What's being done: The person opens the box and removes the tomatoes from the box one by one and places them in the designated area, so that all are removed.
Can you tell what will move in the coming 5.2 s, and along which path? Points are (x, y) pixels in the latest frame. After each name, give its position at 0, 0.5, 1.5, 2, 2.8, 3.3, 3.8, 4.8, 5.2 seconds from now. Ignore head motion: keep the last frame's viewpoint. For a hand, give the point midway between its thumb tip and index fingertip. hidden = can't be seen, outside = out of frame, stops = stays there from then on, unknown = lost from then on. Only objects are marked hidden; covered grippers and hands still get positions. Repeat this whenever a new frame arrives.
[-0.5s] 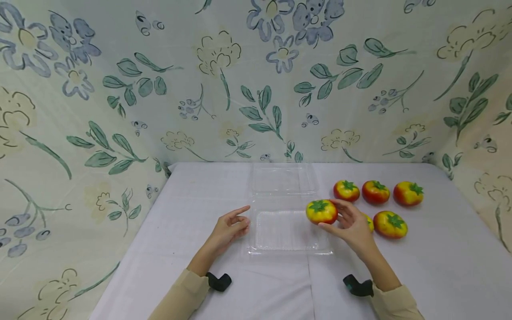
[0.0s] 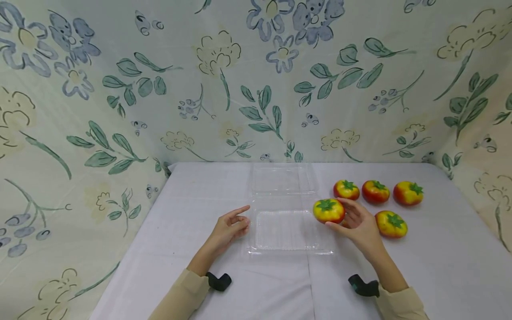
red and yellow tomato: (329, 212) (339, 209) (360, 207) (368, 206) (383, 205) (397, 205) (407, 204) (423, 211) (423, 212)
right hand: (338, 211) (349, 207) (371, 205) (380, 204) (396, 203) (410, 203) (420, 204) (435, 210) (435, 212)

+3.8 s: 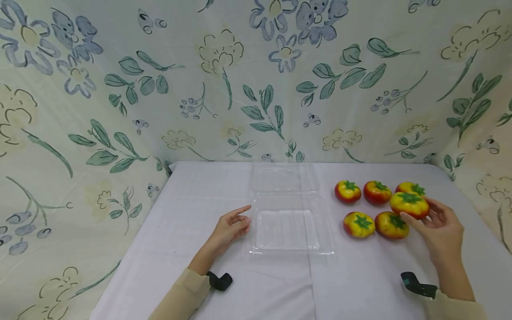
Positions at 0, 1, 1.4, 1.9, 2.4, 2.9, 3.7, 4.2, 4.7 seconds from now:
red and yellow tomato: (410, 205) (425, 212) (425, 214) (425, 218) (424, 219) (424, 221) (425, 223) stops
right hand: (422, 206) (437, 211) (437, 213) (439, 216) (438, 216) (438, 216) (439, 219) (441, 221) (444, 222)

